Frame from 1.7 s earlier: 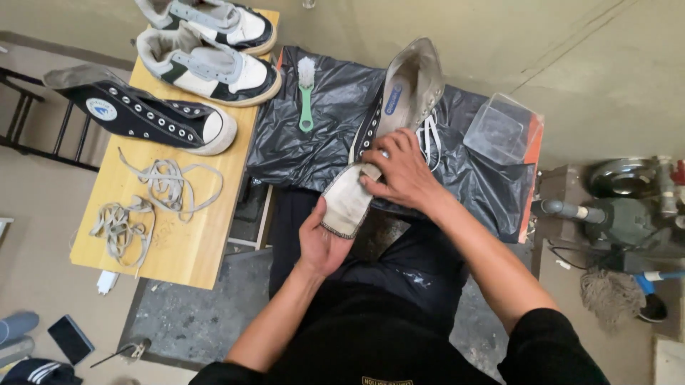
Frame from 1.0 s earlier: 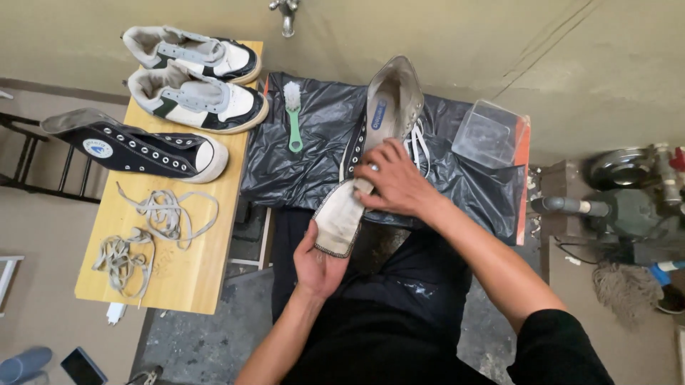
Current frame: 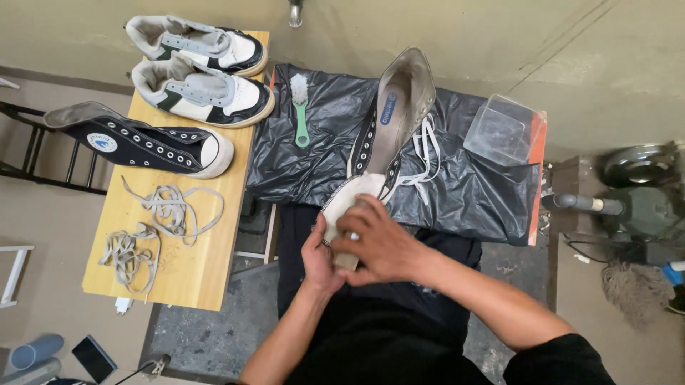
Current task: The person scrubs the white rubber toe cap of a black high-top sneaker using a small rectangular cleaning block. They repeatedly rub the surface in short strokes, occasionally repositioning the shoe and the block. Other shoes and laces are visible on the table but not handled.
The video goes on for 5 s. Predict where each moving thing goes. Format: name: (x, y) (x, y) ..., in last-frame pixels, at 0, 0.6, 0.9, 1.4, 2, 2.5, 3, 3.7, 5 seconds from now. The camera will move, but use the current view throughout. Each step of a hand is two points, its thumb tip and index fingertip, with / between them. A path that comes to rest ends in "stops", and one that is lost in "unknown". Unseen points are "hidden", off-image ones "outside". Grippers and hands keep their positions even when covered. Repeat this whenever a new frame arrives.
small rectangular beige cleaning block: (347, 256) (374, 183) (338, 253) (363, 187) (361, 188) (350, 258) (371, 191) (369, 195) (343, 251)
right hand: (336, 274)/(332, 246) (362, 193)/(365, 171) (326, 267)/(318, 241) (352, 197)/(356, 176) (351, 197)/(354, 177) (339, 274)/(335, 248) (360, 202)/(363, 180) (356, 205)/(361, 184) (333, 264)/(331, 239)

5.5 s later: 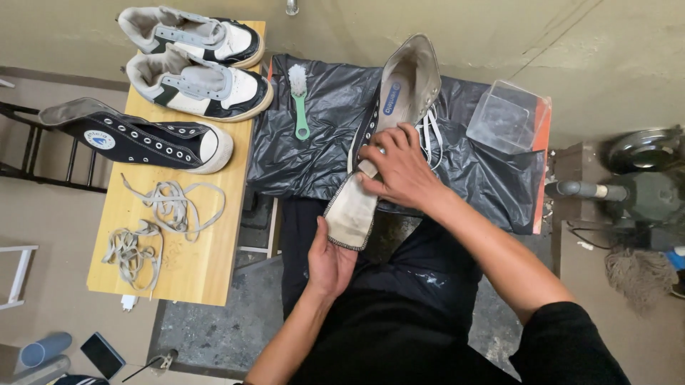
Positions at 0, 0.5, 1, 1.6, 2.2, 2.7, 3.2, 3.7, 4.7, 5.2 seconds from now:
small rectangular beige cleaning block: (368, 168) (353, 203) (356, 243) (373, 180) (366, 215) (359, 212) (364, 178) (332, 245) (353, 219) (349, 209)
left hand: (319, 214)/(345, 197) (317, 215)/(342, 198) (329, 215)/(352, 203) (322, 215)/(344, 199) (322, 214)/(344, 197) (318, 210)/(341, 195) (320, 214)/(341, 197) (314, 221)/(334, 208) (313, 217)/(338, 203) (319, 214)/(340, 201)
right hand: (356, 177)/(362, 155) (342, 215)/(341, 194) (342, 260)/(338, 233) (362, 189)/(364, 167) (357, 227)/(353, 204) (345, 225)/(347, 201) (353, 187)/(358, 165) (318, 258)/(315, 231) (342, 231)/(341, 210) (335, 223)/(338, 198)

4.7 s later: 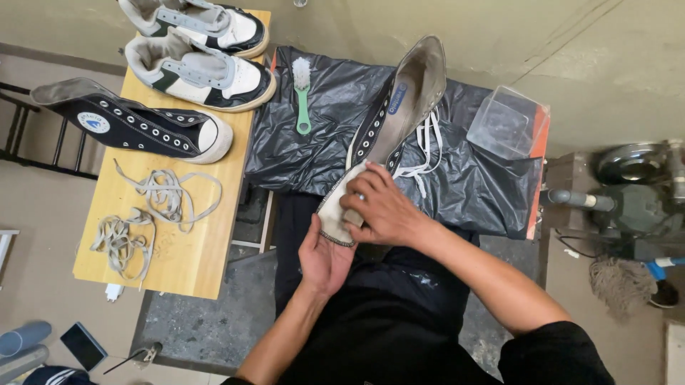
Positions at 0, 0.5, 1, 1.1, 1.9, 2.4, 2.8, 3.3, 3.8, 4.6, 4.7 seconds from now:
small rectangular beige cleaning block: (353, 215) (350, 204) (349, 224) (355, 214) (360, 213) (353, 223) (356, 210) (337, 242) (367, 167) (368, 192) (367, 182)
right hand: (341, 226)/(341, 205) (335, 218)/(339, 193) (338, 236)/(338, 213) (341, 226)/(341, 204) (350, 225)/(350, 202) (341, 235)/(343, 209) (345, 219)/(346, 198) (324, 255)/(320, 227) (358, 176)/(362, 156) (355, 201)/(360, 181) (357, 189)/(363, 170)

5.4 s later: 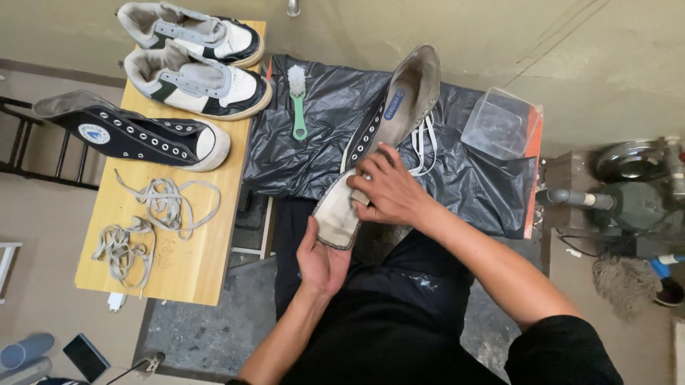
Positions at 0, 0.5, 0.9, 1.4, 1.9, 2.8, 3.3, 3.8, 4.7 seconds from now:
small rectangular beige cleaning block: (361, 196) (336, 248) (355, 211) (335, 245) (362, 173) (343, 221) (354, 183) (330, 231) (335, 215)
right hand: (350, 203)/(351, 185) (324, 260)/(322, 235) (345, 218)/(344, 197) (322, 256)/(322, 231) (354, 177)/(360, 159) (332, 229)/(337, 206) (343, 191)/(347, 171) (317, 241)/(318, 218) (324, 224)/(325, 204)

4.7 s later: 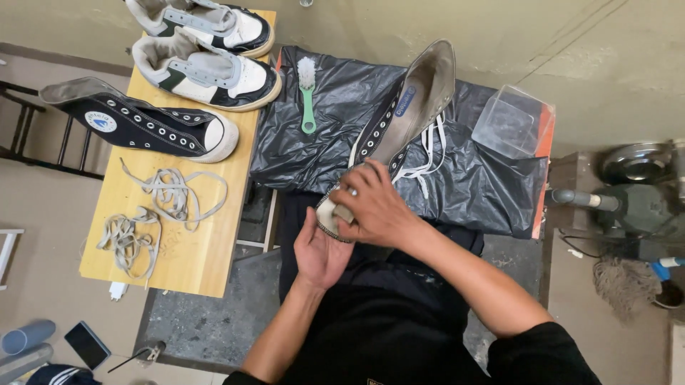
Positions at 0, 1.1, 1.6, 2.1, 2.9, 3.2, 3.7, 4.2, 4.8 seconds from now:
small rectangular beige cleaning block: (344, 211) (360, 211) (355, 218) (344, 250) (331, 242) (366, 175) (336, 246) (367, 166) (360, 182)
right hand: (332, 219)/(333, 199) (347, 220)/(350, 196) (344, 228)/(343, 207) (330, 263)/(331, 237) (319, 253)/(320, 227) (356, 180)/(361, 160) (323, 257)/(324, 232) (356, 173)/(364, 153) (349, 190)/(352, 170)

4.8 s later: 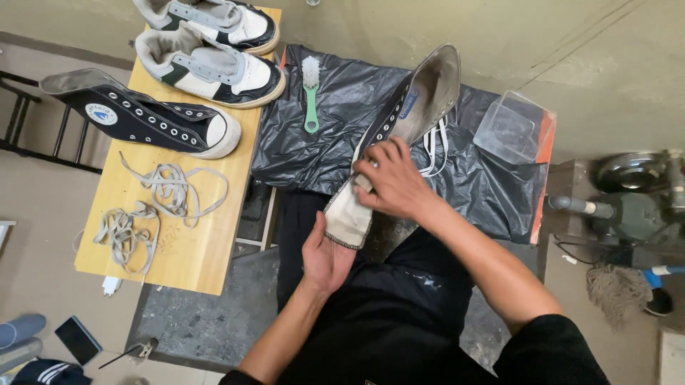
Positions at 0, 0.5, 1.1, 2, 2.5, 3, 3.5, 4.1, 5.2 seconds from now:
small rectangular beige cleaning block: (364, 182) (338, 225) (340, 236) (353, 236) (370, 195) (369, 204) (347, 237) (349, 235) (375, 173)
right hand: (353, 190)/(357, 170) (327, 235)/(326, 214) (325, 249)/(330, 223) (341, 245)/(343, 222) (358, 205)/(364, 185) (358, 213)/(362, 192) (337, 245)/(334, 222) (335, 244)/(337, 220) (364, 179)/(372, 160)

